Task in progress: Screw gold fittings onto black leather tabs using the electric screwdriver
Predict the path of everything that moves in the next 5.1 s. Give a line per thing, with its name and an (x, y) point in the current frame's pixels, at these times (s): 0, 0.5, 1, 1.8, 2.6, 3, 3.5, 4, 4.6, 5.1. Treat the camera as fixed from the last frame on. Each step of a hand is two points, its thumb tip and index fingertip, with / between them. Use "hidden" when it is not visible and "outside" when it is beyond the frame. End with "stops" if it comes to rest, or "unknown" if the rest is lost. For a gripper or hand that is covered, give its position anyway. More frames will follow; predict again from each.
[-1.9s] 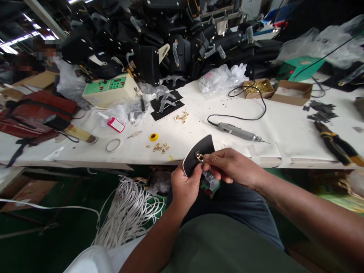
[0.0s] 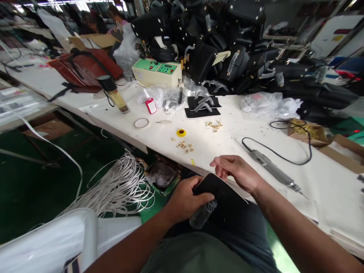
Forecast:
black leather panel with plastic-wrapped handle and beige back: (219, 197) (188, 185) (186, 183) (189, 186) (192, 187) (201, 184) (203, 184) (208, 184) (211, 182) (214, 183)
gold metal fitting: hidden (190, 147) (196, 150) (199, 151) (205, 152) (199, 171) (205, 176) (212, 179) (216, 180) (218, 181)
left hand: (214, 195)/(212, 188) (187, 179)/(188, 180) (184, 176)/(185, 174) (188, 178)/(189, 175) (192, 177)/(192, 174) (202, 178)/(200, 175) (204, 182)/(203, 178) (208, 186)/(205, 183) (213, 189)/(214, 186) (214, 189)/(213, 187)
right hand: (213, 163)/(212, 171) (192, 148)/(191, 150) (197, 150)/(196, 152) (200, 151)/(201, 152) (203, 153)/(205, 151) (200, 175)/(198, 173) (209, 182)/(206, 179) (215, 184)/(214, 186) (218, 185)/(216, 186) (221, 186)/(218, 186)

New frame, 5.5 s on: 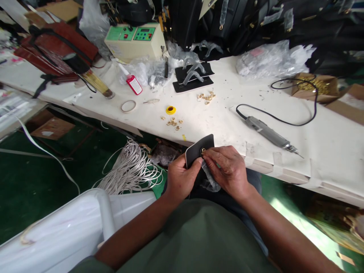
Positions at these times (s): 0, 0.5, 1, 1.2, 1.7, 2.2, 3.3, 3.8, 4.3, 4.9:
black leather panel with plastic-wrapped handle and beige back: (200, 155) (203, 150) (208, 152) (218, 167) (233, 167) (237, 163) (232, 168) (229, 169) (228, 169) (223, 168)
left hand: (201, 159)/(202, 159) (206, 161)/(206, 155) (195, 162)/(206, 150) (207, 160)/(209, 152) (226, 150)/(222, 141) (229, 145)/(226, 141) (225, 141)/(225, 140) (224, 141)/(225, 141) (223, 140)/(227, 134) (224, 139)/(227, 136)
right hand: (208, 158)/(202, 155) (211, 155)/(208, 153) (205, 162)/(208, 147) (217, 155)/(212, 154) (232, 149)/(228, 153) (233, 145)/(229, 150) (231, 141)/(232, 146) (228, 141)/(234, 145) (230, 142)/(235, 144) (229, 140)/(232, 142)

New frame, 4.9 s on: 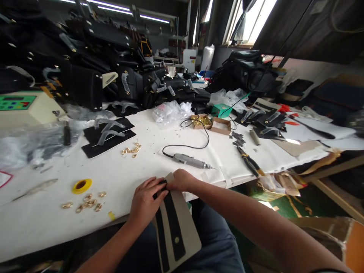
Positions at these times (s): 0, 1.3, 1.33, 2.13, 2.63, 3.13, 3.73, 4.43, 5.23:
black leather panel with plastic-wrapped handle and beige back: (174, 224) (171, 199) (171, 199) (172, 214) (174, 218) stops

